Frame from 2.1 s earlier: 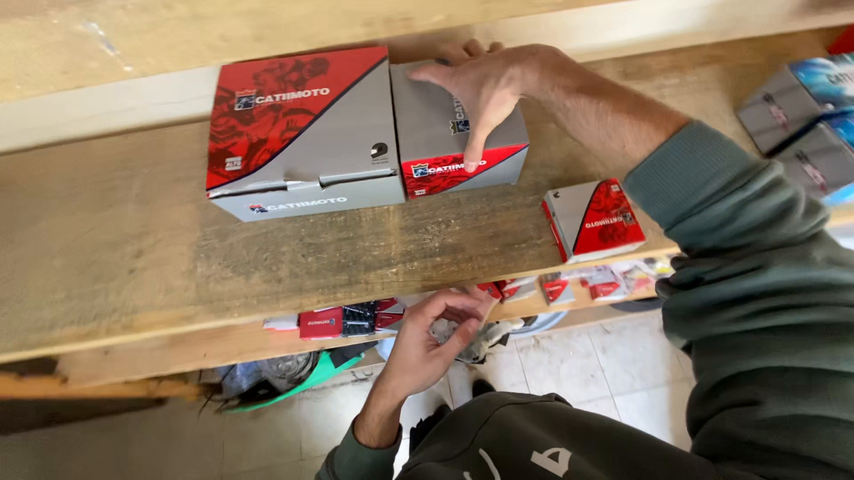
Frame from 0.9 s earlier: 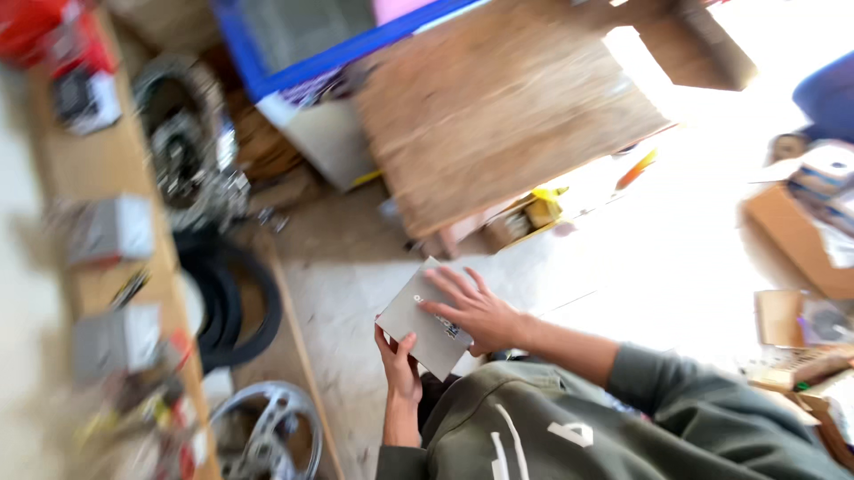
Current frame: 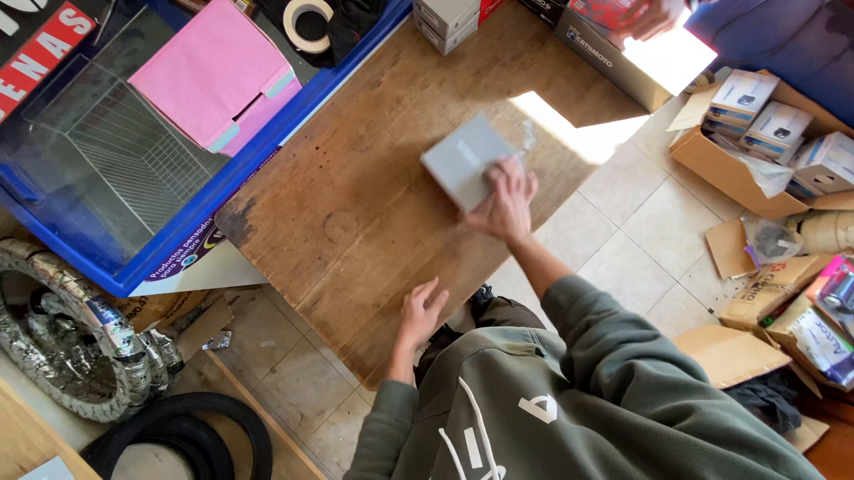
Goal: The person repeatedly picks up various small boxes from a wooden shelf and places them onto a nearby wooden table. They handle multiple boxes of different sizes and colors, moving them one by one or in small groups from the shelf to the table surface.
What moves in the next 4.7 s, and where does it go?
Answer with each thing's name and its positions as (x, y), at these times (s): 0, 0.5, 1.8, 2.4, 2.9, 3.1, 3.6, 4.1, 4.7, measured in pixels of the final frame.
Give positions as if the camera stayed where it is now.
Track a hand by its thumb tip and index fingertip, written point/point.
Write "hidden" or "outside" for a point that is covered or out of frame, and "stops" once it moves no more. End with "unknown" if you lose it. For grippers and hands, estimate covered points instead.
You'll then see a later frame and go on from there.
medium gray Catimoto box with red side: (471, 160) (502, 26) stops
large red and gray Catimoto box: outside outside outside outside outside (445, 459) (533, 150) (578, 63) (574, 68)
left hand: (446, 291)/(433, 277) (455, 316)/(439, 299) outside outside outside outside (407, 356)/(413, 348) (442, 314)/(438, 310) (415, 367)/(416, 372)
right hand: (460, 233)/(480, 180) (480, 289)/(476, 280) outside outside outside (485, 462)/(480, 421) (567, 188)/(562, 194) (517, 164)/(513, 141) (455, 450)/(445, 439)

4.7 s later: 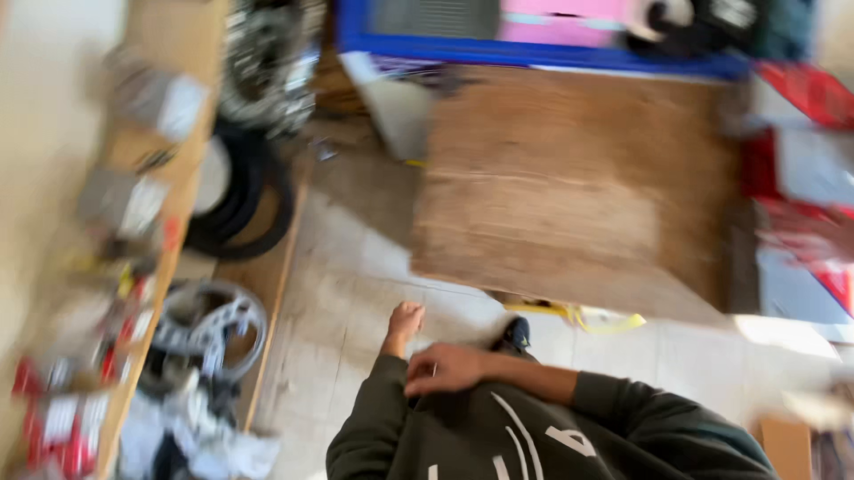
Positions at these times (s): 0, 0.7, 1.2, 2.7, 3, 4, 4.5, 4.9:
small flat red and gray box: outside outside outside (461, 272) (503, 254) (707, 175) stops
small flat red and gray box: hidden hidden hidden (348, 346) (449, 296) (527, 267) (706, 97) (706, 97)
left hand: (427, 311)/(423, 315) (215, 421)/(223, 421) (150, 436)/(144, 427) (361, 335)/(391, 332) (401, 321)/(426, 322) (424, 302)/(437, 311) (406, 314)/(417, 321) (402, 345)/(402, 346)
right hand: (418, 376)/(416, 364) outside outside (439, 289)/(469, 268) (496, 264)/(523, 251) (462, 314)/(484, 273) (513, 245)/(542, 237) (455, 314)/(456, 311)

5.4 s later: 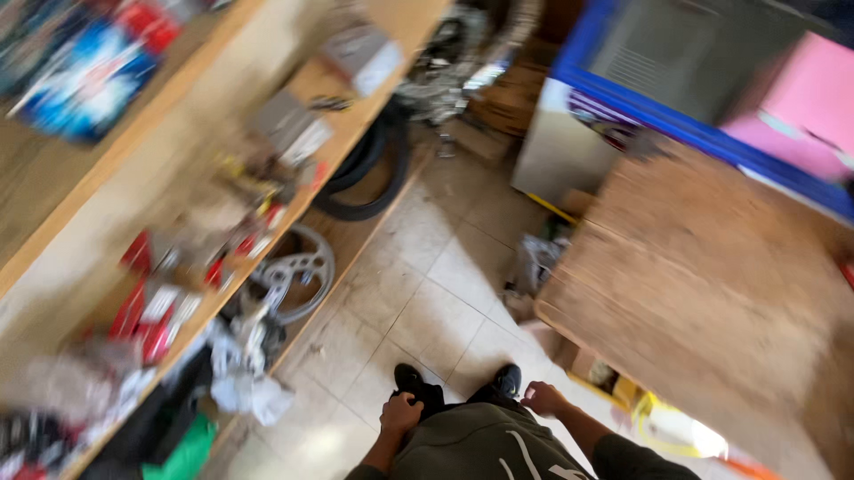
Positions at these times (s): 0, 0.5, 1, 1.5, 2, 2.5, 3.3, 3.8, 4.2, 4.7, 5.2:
blue starburst Catimoto box: (83, 80) (83, 80) (57, 64) (78, 77) (203, 157) (588, 277) outside outside stops
blue starburst Catimoto box: hidden outside outside outside outside (361, 243) (646, 337) (680, 319) (730, 346) outside outside
left hand: (425, 401)/(416, 399) (171, 273)/(167, 256) outside (23, 53)/outside outside (341, 282)/(333, 225) (679, 349)/(646, 299) (706, 338)/(697, 291) (723, 333)/(762, 294) (634, 332)/(653, 303) (614, 329)/(636, 305)
right hand: (520, 405)/(525, 402) (280, 204)/(272, 193) (119, 92)/outside (113, 102)/(47, 4) (196, 178)/(178, 103) (571, 291)/(621, 287) outside (739, 352)/(741, 298) (755, 370)/(804, 365) outside (787, 348)/(837, 388)

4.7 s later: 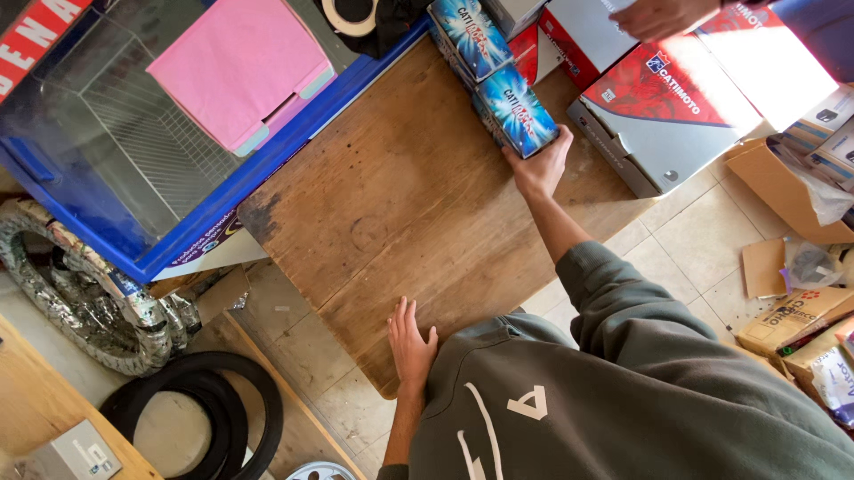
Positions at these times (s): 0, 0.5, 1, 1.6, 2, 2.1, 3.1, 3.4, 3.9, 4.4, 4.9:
left hand: (433, 330)/(412, 301) (426, 343)/(410, 316) (403, 462)/(387, 453) outside outside outside outside outside outside outside outside
right hand: (501, 151)/(554, 125) (485, 208)/(529, 191) (406, 411)/(403, 399) outside outside outside outside outside outside outside outside

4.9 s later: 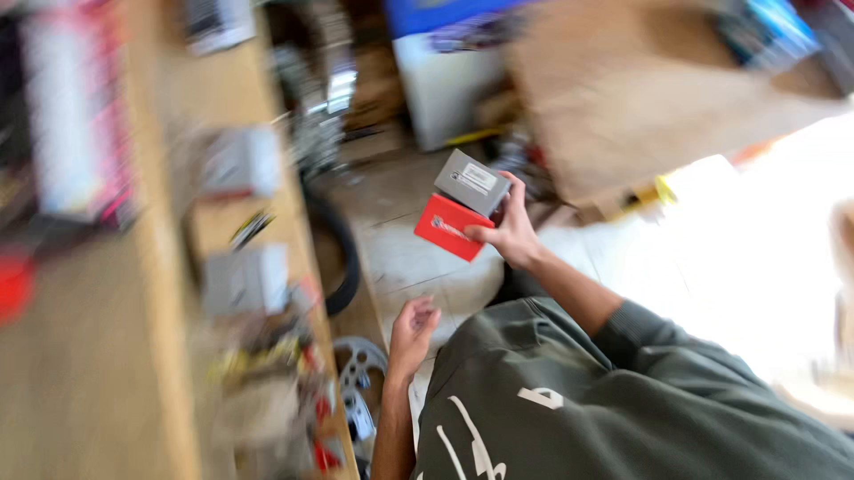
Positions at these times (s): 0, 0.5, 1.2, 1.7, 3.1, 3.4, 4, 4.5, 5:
small gray box with red top and label: (472, 181) (712, 44) outside outside outside outside outside outside outside
small red box with gray corner: (454, 227) (647, 95) (683, 46) (750, 16) outside outside outside outside outside
left hand: (440, 317)/(432, 301) (540, 242)/(537, 240) (551, 232)/(545, 236) (551, 218)/(547, 222) stops
right hand: (464, 232)/(497, 173) (666, 80)/(719, 52) (694, 42)/(742, 1) (751, 16)/outside outside/(803, 4) outside outside (777, 4)/outside outside

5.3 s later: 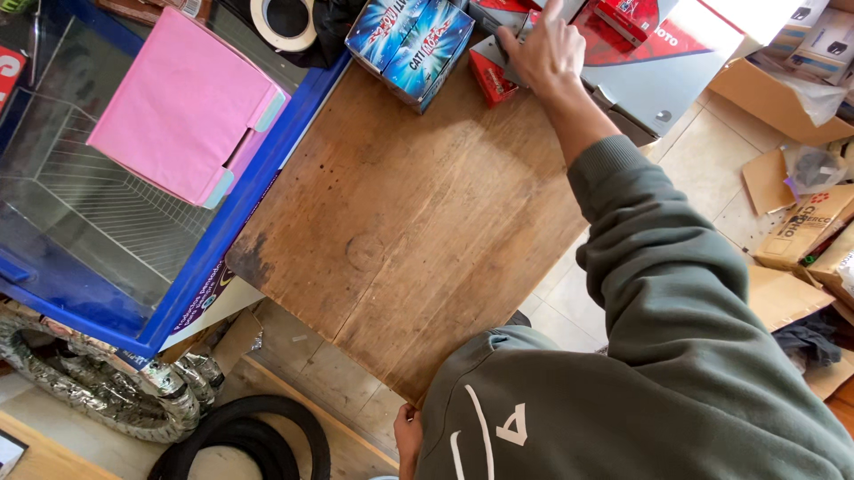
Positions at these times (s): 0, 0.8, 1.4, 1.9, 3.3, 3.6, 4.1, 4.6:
small red box with gray corner: (494, 71) (483, 72) (474, 56) (473, 46) hidden hidden hidden hidden
black and pink HID xenon light box: hidden hidden hidden hidden outside outside outside (333, 474)
left hand: (418, 409)/(419, 402) (419, 410)/(420, 404) (420, 416)/(421, 409) (422, 418)/(424, 409) outside outside outside outside
right hand: (511, 22)/(560, 2) (471, 81)/(492, 72) (447, 89)/(472, 69) (460, 106)/(467, 106) outside outside outside (344, 471)/(347, 435)

